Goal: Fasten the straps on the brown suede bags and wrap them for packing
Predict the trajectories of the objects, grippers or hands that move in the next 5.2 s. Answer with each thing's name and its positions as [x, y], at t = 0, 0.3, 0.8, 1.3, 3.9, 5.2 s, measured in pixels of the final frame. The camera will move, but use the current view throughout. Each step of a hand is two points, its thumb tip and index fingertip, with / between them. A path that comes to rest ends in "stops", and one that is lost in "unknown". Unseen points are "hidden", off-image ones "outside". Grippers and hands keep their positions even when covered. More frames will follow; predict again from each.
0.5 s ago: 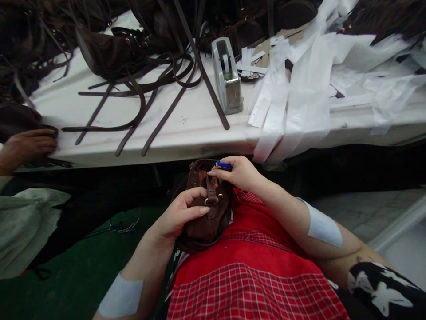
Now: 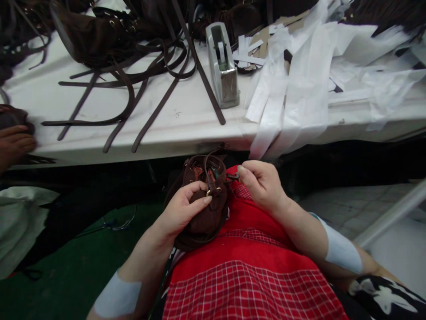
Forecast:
brown suede fringed bag: [198, 206] [199, 203] [199, 204] [194, 206] outside [98, 61]
blue lighter: [233, 177] [225, 178] [224, 179] [236, 169] [241, 80] [241, 80]
left hand: [214, 198]/[213, 196] [217, 202]/[216, 199] [217, 203]/[216, 200] [206, 203]/[206, 196] outside [137, 102]/[119, 92]
right hand: [236, 168]/[244, 184] [224, 177]/[237, 192] [223, 178]/[234, 194] [234, 174]/[233, 178] [102, 213]/[116, 207] [183, 163]/[189, 162]

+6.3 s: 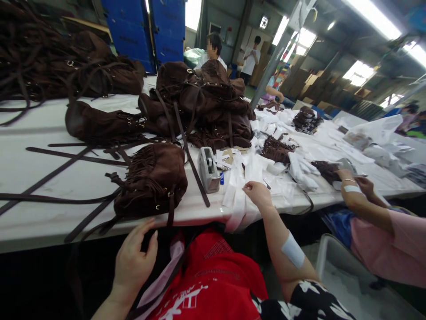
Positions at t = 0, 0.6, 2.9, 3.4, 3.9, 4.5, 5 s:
brown suede fringed bag: [153, 180] [153, 180] [153, 180] [153, 180] [153, 180] [153, 180] [140, 189]
small white wrapping strip: hidden hidden hidden hidden [126, 276] [130, 278] [115, 288]
left hand: [156, 233]/[158, 223] [198, 257]/[200, 257] unknown
right hand: [244, 189]/[244, 188] [204, 257]/[199, 258] [250, 165]/[249, 165] [221, 177]/[221, 180] [221, 185]/[221, 187] [174, 230]/[175, 219] [156, 260]/[149, 254]

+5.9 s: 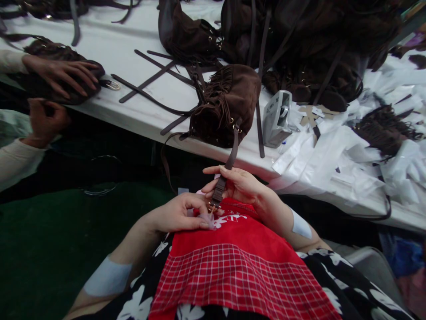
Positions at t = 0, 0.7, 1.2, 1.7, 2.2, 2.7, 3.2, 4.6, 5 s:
brown suede fringed bag: [226, 105] [224, 101] [225, 100] [233, 99] [248, 90] [251, 91] [266, 98] [267, 102] [274, 103]
blue lighter: [289, 135] [289, 135] [289, 135] [289, 135] [289, 135] [303, 140] [325, 146] [281, 178] [273, 180]
small white wrapping strip: [207, 219] [200, 205] [190, 206] [214, 190] [236, 174] [238, 176] [248, 176] hidden [251, 174]
left hand: [210, 227]/[209, 230] [207, 208]/[202, 214] [210, 180]/[214, 188] [223, 187]/[228, 196] [226, 176]/[221, 187] [231, 179]/[228, 190] [244, 179]/[229, 187] [260, 179]/[252, 188] [260, 180]/[258, 193]
right hand: [219, 168]/[204, 172] [218, 178]/[213, 180] [226, 170]/[219, 178] [233, 166]/[227, 170] [282, 144]/[277, 149] [284, 140]/[283, 140] [321, 145]/[323, 145] [274, 180]/[270, 174] [270, 180]/[264, 181]

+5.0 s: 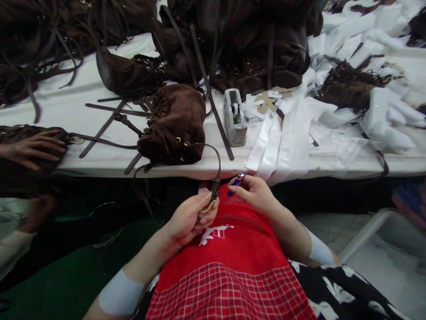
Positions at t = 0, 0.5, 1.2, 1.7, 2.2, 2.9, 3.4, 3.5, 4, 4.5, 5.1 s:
brown suede fringed bag: [173, 124] [180, 125] [183, 127] [183, 126] [182, 126] [183, 125] [179, 124] stops
blue lighter: [234, 186] [247, 177] [241, 178] [236, 178] [233, 180] [238, 180] [241, 180] [240, 180] [228, 185] [229, 188] [231, 192]
small white wrapping strip: [203, 191] [209, 205] [218, 229] [218, 229] [217, 231] [215, 234] hidden hidden hidden hidden hidden
left hand: [214, 193]/[216, 208] [225, 184]/[225, 197] [229, 187]/[220, 199] [228, 187]/[224, 200] [225, 187]/[226, 201] [225, 191]/[217, 201] [221, 190]/[217, 200] [216, 190]/[211, 203] stops
right hand: [229, 188]/[228, 189] [239, 183]/[235, 186] [239, 169]/[239, 189] [238, 170]/[239, 191] [236, 169]/[237, 191] [234, 170]/[235, 193] [244, 170]/[236, 190] [241, 171]/[234, 191] [230, 174]/[229, 195] [227, 176]/[227, 198] [227, 175]/[229, 201]

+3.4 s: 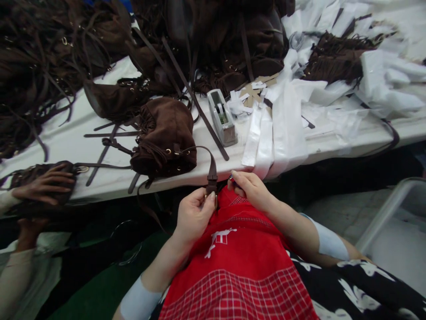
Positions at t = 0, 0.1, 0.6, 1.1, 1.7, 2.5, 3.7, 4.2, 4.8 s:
brown suede fringed bag: [164, 137] [163, 137] [162, 138] [165, 138] [165, 138] [166, 138] [165, 145] stops
blue lighter: [232, 180] [231, 181] [221, 188] [223, 191] [224, 194] [225, 194] [234, 183] [243, 150] [241, 135]
left hand: [215, 194]/[213, 205] [211, 195]/[208, 209] [207, 197]/[204, 210] [210, 198]/[206, 209] [210, 198]/[205, 210] [209, 197]/[211, 207] [162, 205]/[168, 208] [154, 206]/[162, 208] [150, 210]/[157, 209]
right hand: [231, 171]/[231, 191] [230, 172]/[229, 193] [219, 177]/[224, 197] [218, 179]/[223, 201] [217, 178]/[225, 203] [218, 182]/[223, 201] [220, 193]/[226, 188] [232, 154]/[237, 152] [244, 127]/[250, 122]

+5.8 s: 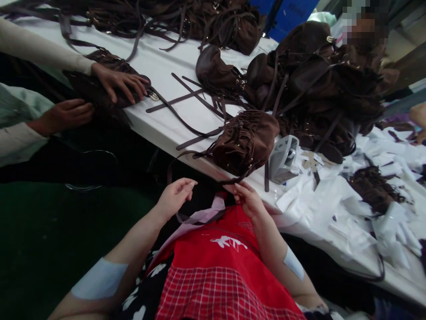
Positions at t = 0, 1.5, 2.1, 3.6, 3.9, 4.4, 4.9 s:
small white wrapping strip: hidden [216, 210] [221, 191] [222, 199] [225, 196] [230, 198] [224, 192]
left hand: [195, 184]/[197, 185] [225, 171]/[228, 173] [225, 193]/[226, 196] [226, 207]/[212, 210] [229, 202]/[221, 212] [233, 201]/[233, 208] [226, 194]/[228, 199]
right hand: [235, 186]/[234, 183] [215, 214]/[215, 219] [221, 202]/[223, 217] [262, 187]/[245, 184] [265, 185]/[248, 184] [261, 179]/[244, 181] [244, 190]/[240, 189]

